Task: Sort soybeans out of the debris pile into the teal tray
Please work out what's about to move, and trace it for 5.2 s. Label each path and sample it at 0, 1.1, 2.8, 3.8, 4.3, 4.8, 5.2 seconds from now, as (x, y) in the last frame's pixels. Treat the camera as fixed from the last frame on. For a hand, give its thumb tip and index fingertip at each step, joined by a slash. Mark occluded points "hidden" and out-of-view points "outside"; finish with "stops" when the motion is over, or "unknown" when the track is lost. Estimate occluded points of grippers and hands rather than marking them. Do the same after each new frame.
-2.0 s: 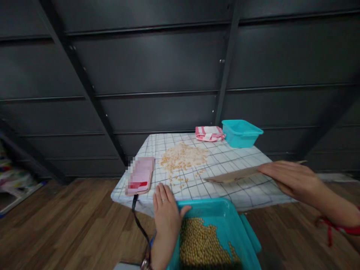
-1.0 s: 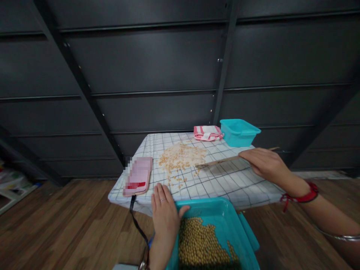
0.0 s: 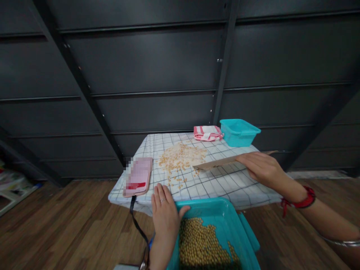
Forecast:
brown cardboard strip: (232, 160) (231, 165) (240, 197) (205, 172) stops
right hand: (251, 162)/(236, 161) (249, 168)/(233, 166) (279, 203)/(259, 196) (223, 173)/(212, 172) (222, 172)/(209, 173) (223, 171)/(210, 172) (225, 168)/(211, 169)

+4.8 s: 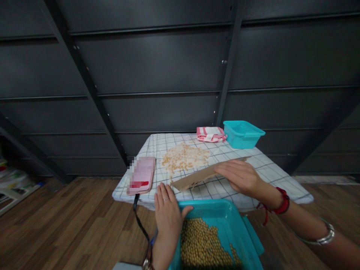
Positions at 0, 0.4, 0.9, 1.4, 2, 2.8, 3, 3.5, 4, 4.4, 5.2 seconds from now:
brown cardboard strip: (207, 173) (208, 172) (208, 171) (207, 171) (208, 170) (210, 171) (212, 172) (217, 178) (225, 183) (207, 172) (208, 172)
right hand: (227, 172)/(214, 173) (229, 170)/(214, 170) (228, 167)/(215, 169) (228, 167)/(215, 168) (229, 165)/(216, 167) (231, 167)/(218, 168) (234, 168)/(220, 169) (241, 173)/(227, 174) (255, 175)/(236, 175) (229, 167)/(214, 168) (227, 168)/(214, 170)

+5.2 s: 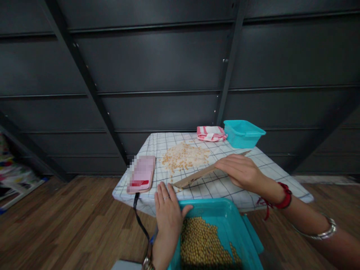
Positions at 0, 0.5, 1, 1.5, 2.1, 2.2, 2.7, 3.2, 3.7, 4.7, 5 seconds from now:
brown cardboard strip: (208, 171) (211, 172) (215, 174) (214, 170) (212, 175) (214, 177) (229, 174) (217, 165) (211, 169) (213, 172) (212, 181)
right hand: (227, 167)/(215, 169) (228, 171)/(216, 172) (236, 172)/(224, 174) (235, 166)/(220, 168) (232, 172)/(219, 173) (236, 173)/(222, 175) (253, 170)/(237, 170) (237, 162)/(221, 162) (234, 167)/(221, 167) (232, 168)/(219, 170) (232, 180)/(218, 182)

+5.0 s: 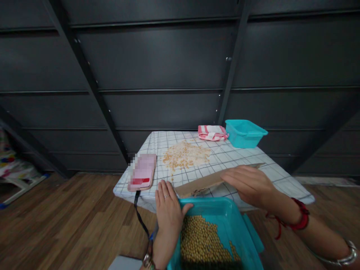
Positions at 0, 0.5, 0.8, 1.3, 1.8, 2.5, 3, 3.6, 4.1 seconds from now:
brown cardboard strip: (215, 180) (233, 166) (230, 165) (225, 163) (213, 177) (222, 158) (213, 159) (212, 161) (211, 161)
right hand: (236, 179)/(222, 181) (256, 167)/(239, 165) unknown

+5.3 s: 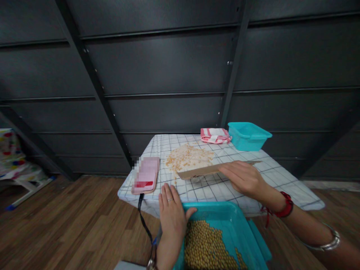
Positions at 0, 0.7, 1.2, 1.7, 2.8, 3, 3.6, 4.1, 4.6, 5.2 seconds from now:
brown cardboard strip: (216, 170) (218, 172) (218, 169) (218, 171) (216, 171) (217, 174) (218, 172) (220, 178) (221, 176) (222, 179)
right hand: (230, 173)/(216, 171) (237, 175)/(220, 173) (234, 172)/(219, 171) (234, 173)/(219, 173) (233, 173)/(217, 174) (233, 176)/(219, 176) (235, 175)/(219, 175) (241, 181)/(223, 180) (243, 178)/(224, 177) (246, 180)/(227, 180)

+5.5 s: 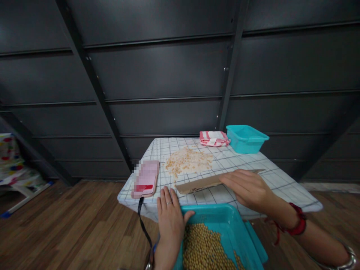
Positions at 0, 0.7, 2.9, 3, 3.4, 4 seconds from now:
brown cardboard strip: (217, 181) (220, 182) hidden (242, 202) (223, 179) (231, 193)

